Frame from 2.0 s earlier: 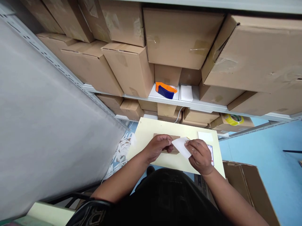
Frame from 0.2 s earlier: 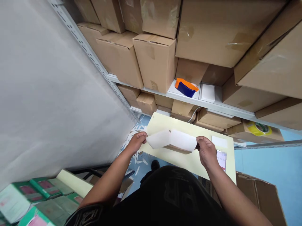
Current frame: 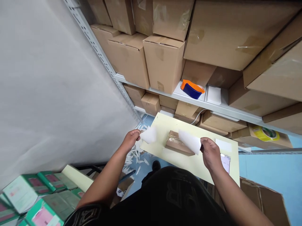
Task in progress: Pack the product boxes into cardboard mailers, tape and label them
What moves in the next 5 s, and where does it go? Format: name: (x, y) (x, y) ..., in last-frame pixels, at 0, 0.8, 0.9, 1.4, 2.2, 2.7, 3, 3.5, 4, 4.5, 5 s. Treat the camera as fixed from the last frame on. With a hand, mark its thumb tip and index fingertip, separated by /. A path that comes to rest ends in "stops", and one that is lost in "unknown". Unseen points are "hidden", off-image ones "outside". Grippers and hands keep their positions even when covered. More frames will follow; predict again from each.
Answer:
white adhesive label: (190, 142) (190, 144) (189, 144) (190, 143) (189, 143) (189, 150) (187, 143) (181, 142) (180, 144) (180, 143) (181, 140)
white label backing paper: (148, 135) (126, 131) hidden hidden hidden hidden hidden hidden hidden hidden hidden
left hand: (139, 135)/(140, 136) (123, 129)/(123, 130) (129, 128)/(130, 127) (178, 144)/(180, 141) (184, 143)/(183, 138) (178, 142)/(176, 146) (178, 142)/(173, 144) (173, 139)/(172, 142) (174, 142)/(172, 142) (173, 141)/(169, 134) (169, 136)/(167, 133)
right hand: (201, 140)/(200, 142) (197, 141)/(196, 144) (195, 141)/(195, 144) (200, 139)/(201, 142) (203, 144)/(204, 145) (202, 149)/(199, 147) (202, 148)/(199, 151) (191, 143)/(190, 146) (190, 146)/(194, 147) (191, 141)/(191, 146) (198, 146)/(192, 146)

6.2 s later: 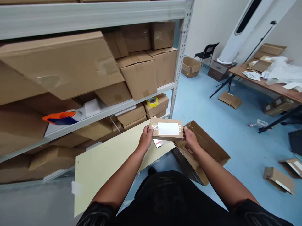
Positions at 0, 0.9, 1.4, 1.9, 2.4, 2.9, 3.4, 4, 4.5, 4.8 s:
white adhesive label: (168, 129) (203, 137) (194, 143) (194, 143) hidden hidden hidden hidden hidden hidden
small taped cardboard mailer: (167, 129) (202, 135) (194, 142) (194, 142) hidden hidden hidden hidden hidden hidden
left hand: (151, 127)/(152, 126) (193, 123)/(193, 125) (193, 122)/(192, 121) (171, 128)/(172, 130) (133, 151)/(136, 150) (87, 178)/(92, 176) outside unknown
right hand: (184, 127)/(179, 130) (221, 143)/(214, 143) (220, 142)/(216, 143) (195, 130)/(193, 134) (156, 139)/(158, 140) (119, 153)/(122, 152) (81, 205)/(89, 199) outside outside outside

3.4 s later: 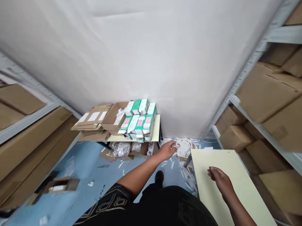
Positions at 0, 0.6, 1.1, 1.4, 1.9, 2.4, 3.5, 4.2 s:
green and pink product box: (144, 106) (144, 106) (144, 106) (142, 103) (142, 104) (172, 125) (238, 171) (239, 167)
left hand: (177, 148)/(177, 144) (138, 122)/(138, 118) (145, 110)/(140, 106) (142, 106)/(138, 103) (132, 106)/(136, 103) (159, 123)/(166, 118) (226, 163)/(232, 162) (234, 159)/(242, 163)
right hand: (211, 169)/(209, 169) (155, 129)/(156, 133) (152, 123)/(152, 126) (155, 121)/(156, 124) (154, 105)/(155, 106) (180, 123)/(181, 124) (235, 172)/(246, 172) (233, 168)/(247, 171)

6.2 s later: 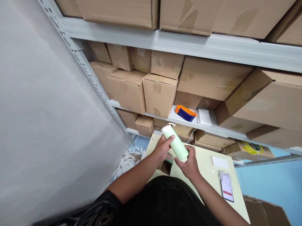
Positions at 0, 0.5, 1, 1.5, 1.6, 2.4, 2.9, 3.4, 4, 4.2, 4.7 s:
mint green bottle: (175, 143) (175, 143) (176, 144) (178, 151) (179, 153) (190, 163) (190, 166) (190, 166) (189, 168) stops
left hand: (173, 134)/(172, 133) (177, 137)/(174, 134) (178, 139)/(176, 134) (181, 145)/(180, 142) (180, 145)/(181, 142) (195, 158)/(190, 148) (195, 160)/(191, 148) (194, 160)/(191, 147) (195, 163)/(190, 153) (197, 174)/(191, 156) (184, 166)/(185, 158)
right hand: (176, 158)/(184, 146) (177, 156)/(179, 148) (178, 154)/(176, 148) (177, 160)/(179, 155) (180, 161)/(178, 157) (193, 172)/(187, 166) (193, 174)/(187, 166) (194, 174)/(187, 168) (192, 176)/(189, 168) (187, 177)/(191, 167) (186, 175)/(187, 166)

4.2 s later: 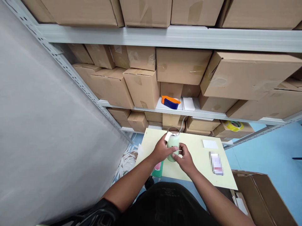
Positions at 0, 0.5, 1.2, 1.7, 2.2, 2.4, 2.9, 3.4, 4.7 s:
green and pink product box: (158, 168) (158, 168) (158, 161) (163, 151) (164, 153) (166, 156) (167, 156) (166, 156) (166, 148)
mint green bottle: (173, 146) (174, 148) (183, 154) (181, 148) (174, 145) (173, 145) (173, 147) (170, 151) (167, 148)
left hand: (178, 148)/(174, 135) (170, 146)/(171, 140) (156, 164)/(163, 164) (162, 157)/(159, 147) (167, 160)/(163, 152) (169, 163)/(165, 157) (170, 164)/(165, 158) (168, 164)/(165, 156) (165, 155)/(164, 143)
right hand: (172, 153)/(176, 146) (172, 153)/(174, 147) (184, 154)/(182, 151) (182, 147)/(182, 144) (172, 148)/(180, 137) (172, 149)/(184, 133) (176, 149)/(180, 140) (175, 155)/(171, 147) (173, 151)/(170, 145)

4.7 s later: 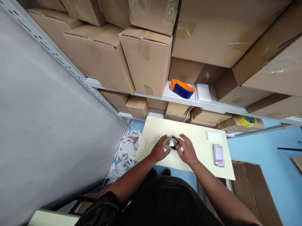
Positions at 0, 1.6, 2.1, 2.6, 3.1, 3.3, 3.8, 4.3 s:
green and pink product box: (172, 143) (154, 119) stops
orange and blue tape dispenser: (182, 89) (182, 89) (182, 89) (179, 89) (183, 88) (194, 103) (189, 125) (167, 135)
left hand: (170, 150)/(169, 137) (152, 126)/(151, 118) (148, 128)/(146, 121) (144, 140)/(145, 138) (160, 146)/(161, 145) (177, 139)/(178, 133) (190, 148)/(194, 141) (161, 157)/(163, 154)
right hand: (180, 147)/(177, 140) (151, 126)/(155, 120) (157, 130)/(160, 124) (183, 95)/(188, 88) (186, 94)/(188, 95) (205, 108)/(196, 108) (197, 140)/(189, 130) (166, 145)/(165, 141)

